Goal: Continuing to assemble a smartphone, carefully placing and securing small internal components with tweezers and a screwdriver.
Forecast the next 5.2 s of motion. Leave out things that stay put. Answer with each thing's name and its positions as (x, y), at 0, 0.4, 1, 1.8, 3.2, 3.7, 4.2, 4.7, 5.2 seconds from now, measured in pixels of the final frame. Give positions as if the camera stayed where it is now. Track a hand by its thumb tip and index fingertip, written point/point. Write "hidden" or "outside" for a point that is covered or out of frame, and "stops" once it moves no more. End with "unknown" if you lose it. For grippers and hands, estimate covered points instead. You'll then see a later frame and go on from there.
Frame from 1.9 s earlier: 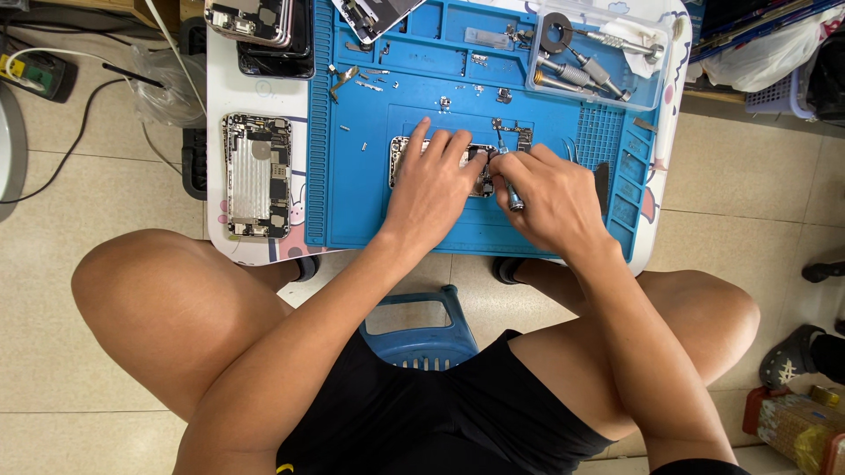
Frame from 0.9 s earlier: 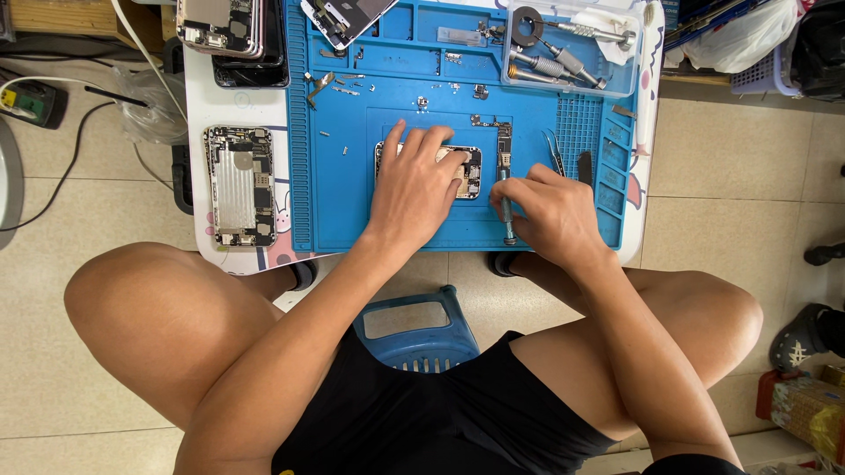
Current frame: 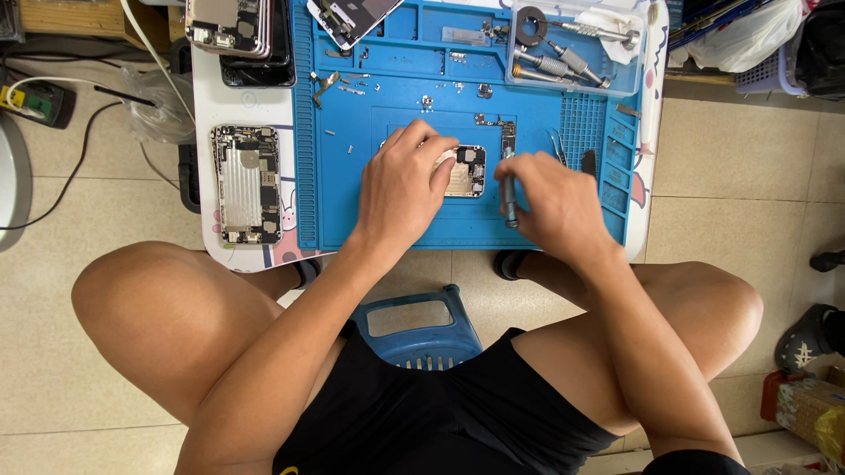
blue precision screwdriver: (508, 193) (555, 169) (562, 178) (610, 132) (561, 154) (556, 155) (570, 146) (571, 129) (531, 139)
left hand: (446, 161)/(455, 150) (490, 194)/(487, 200) (491, 190)/(489, 202) (453, 135)/(465, 135) (476, 154)/(492, 162) (476, 155)/(491, 159) (466, 145)/(480, 141) (462, 189)/(466, 161) (463, 188)/(465, 159)
right hand: (501, 193)/(503, 180) (535, 167)/(546, 158) (539, 163)/(549, 159) (618, 123)/(566, 106) (526, 150)/(518, 150) (522, 149)/(516, 149) (535, 141)/(525, 144) (541, 124)/(533, 130) (508, 135)/(499, 141)

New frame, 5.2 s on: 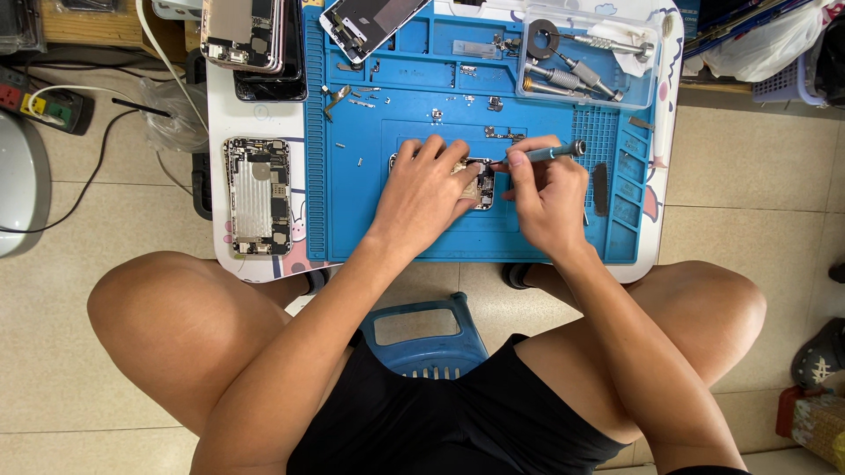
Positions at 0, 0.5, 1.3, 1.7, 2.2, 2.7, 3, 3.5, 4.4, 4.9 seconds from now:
blue precision screwdriver: (541, 154) (527, 159) (509, 167) (505, 168) (501, 161) (492, 160) (488, 160) (485, 160) hidden hidden
left hand: (471, 200)/(473, 172) (468, 200)/(469, 172) (469, 202)/(462, 177) (467, 202)/(462, 177) (467, 201)/(459, 180) (468, 203)/(456, 182) (471, 202)/(458, 180) stops
right hand: (518, 150)/(508, 156) (507, 157)/(502, 163) (486, 164)/(488, 166) (485, 167)/(485, 168) (475, 165)/(501, 127) (481, 155)/(480, 153) (483, 154)/(480, 153) (484, 160)/(482, 155) stops

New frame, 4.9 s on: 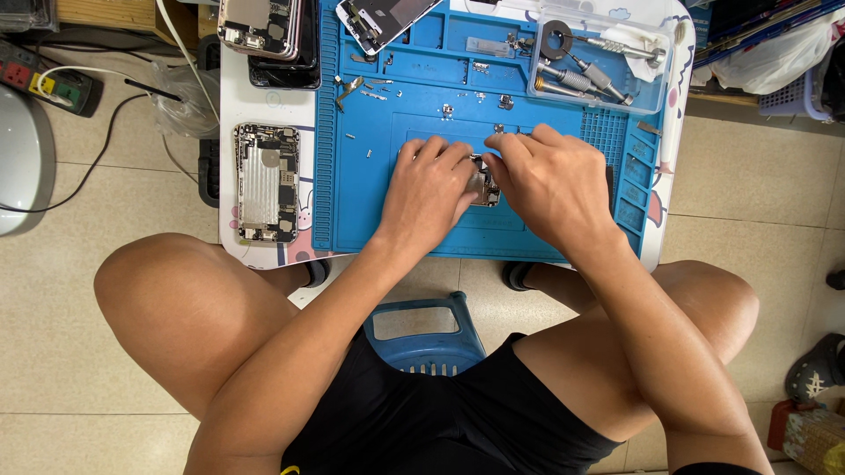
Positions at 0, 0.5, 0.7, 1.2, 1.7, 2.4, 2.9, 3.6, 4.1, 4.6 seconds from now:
blue precision screwdriver: hidden hidden (496, 159) (494, 159) (490, 159) (483, 159) (529, 163) (622, 172) (610, 187) (609, 187)
left hand: (473, 191)/(471, 171) (472, 191)/(476, 169) (474, 188)/(474, 174) (473, 191)/(476, 174) (472, 190)/(471, 170) (471, 192)/(469, 171) (472, 193)/(472, 174) (473, 190)/(475, 172) (474, 190)/(474, 172) (469, 197)/(491, 171)
right hand: (495, 156)/(499, 146) (496, 155)/(501, 152) (498, 158)/(498, 155) (499, 157)/(500, 155) (498, 157)/(508, 164) (497, 152)/(505, 156) (510, 156)/(512, 141) (605, 161)/(618, 145) (590, 178)/(593, 180) (590, 177)/(593, 180)

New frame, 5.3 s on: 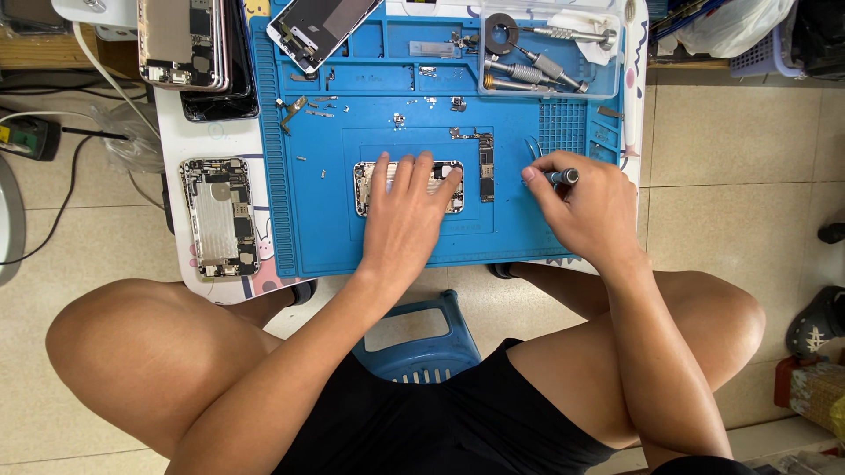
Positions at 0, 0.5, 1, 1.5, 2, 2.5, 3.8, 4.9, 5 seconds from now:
blue precision screwdriver: (557, 178) (537, 208) (511, 234) (503, 239) (527, 219) (525, 204) (550, 185) (525, 186) (526, 186)
left hand: (437, 198)/(453, 180) (436, 198)/(445, 174) (417, 222)/(427, 162) (404, 183)/(409, 153) (480, 209)/(491, 210) (476, 207)/(486, 203) (442, 180)/(460, 185) stops
right hand: (535, 167)/(533, 172) (518, 215)/(523, 207) (501, 239)/(501, 229) (495, 237)/(497, 235) (488, 217)/(506, 225) (481, 208)/(507, 215) (517, 177)/(507, 176) (486, 180)/(488, 177) (487, 179)/(488, 178)

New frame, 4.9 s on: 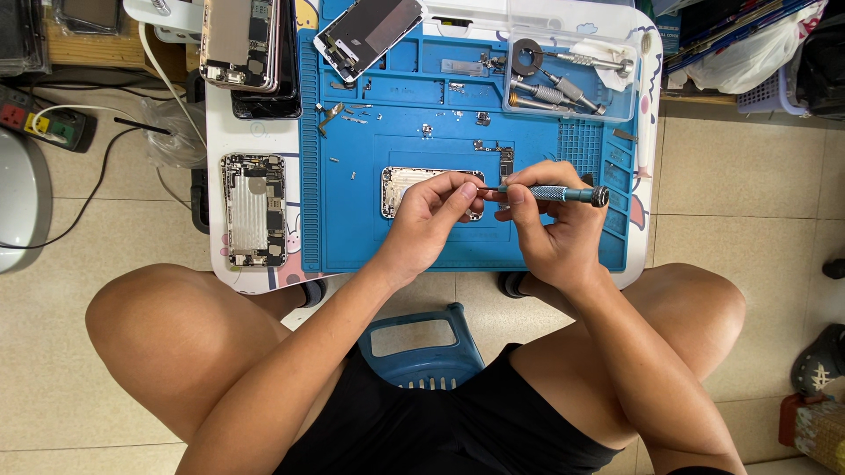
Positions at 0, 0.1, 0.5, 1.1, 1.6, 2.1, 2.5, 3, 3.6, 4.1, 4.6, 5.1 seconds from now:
blue precision screwdriver: (549, 193) (550, 193) (548, 193) (555, 182) (543, 161) (534, 159) (523, 161) (519, 159) (518, 162) (512, 161) (508, 151) (505, 152)
left hand: (473, 186)/(487, 190) (474, 185)/(488, 189) (474, 185)/(488, 189) (468, 183)/(476, 174) (467, 218)/(461, 185) (469, 218)/(466, 185) (472, 216)/(475, 180) stops
right hand: (514, 186)/(514, 183) (515, 184)/(514, 184) (512, 185)/(511, 185) (519, 175)/(518, 177) (516, 161)/(512, 166) (510, 159)/(505, 162) (502, 158)/(500, 164) (498, 156)/(497, 163) (498, 158)/(496, 163) (493, 161)/(494, 164) (493, 161)/(493, 143) (490, 154)/(503, 141)

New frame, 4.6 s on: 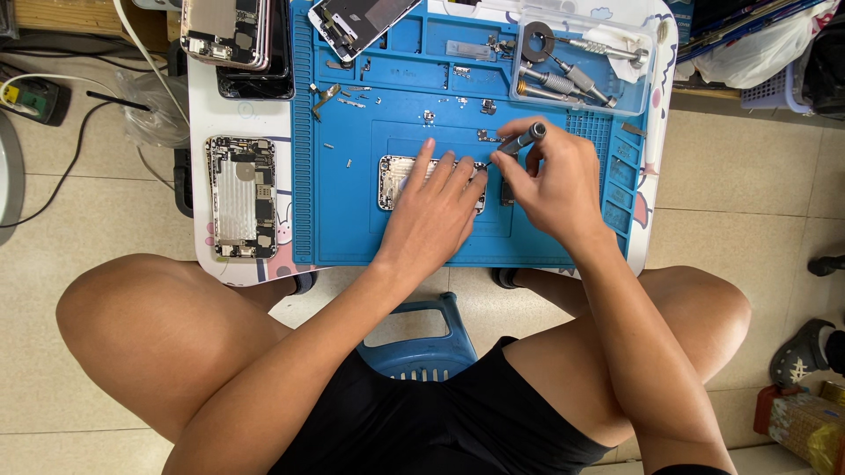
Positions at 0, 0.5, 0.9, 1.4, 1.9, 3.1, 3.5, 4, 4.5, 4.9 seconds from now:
blue precision screwdriver: (516, 144) (514, 145) (516, 144) (515, 149) (499, 159) hidden (492, 162) stops
right hand: (500, 154)/(500, 134) (498, 146)/(512, 133) (505, 146)/(516, 134) (516, 142)/(517, 136) (503, 134)/(503, 132) (495, 152)/(496, 144) (503, 142)/(499, 139) (505, 149)/(496, 142) (506, 148)/(505, 137) (501, 156)/(501, 148)

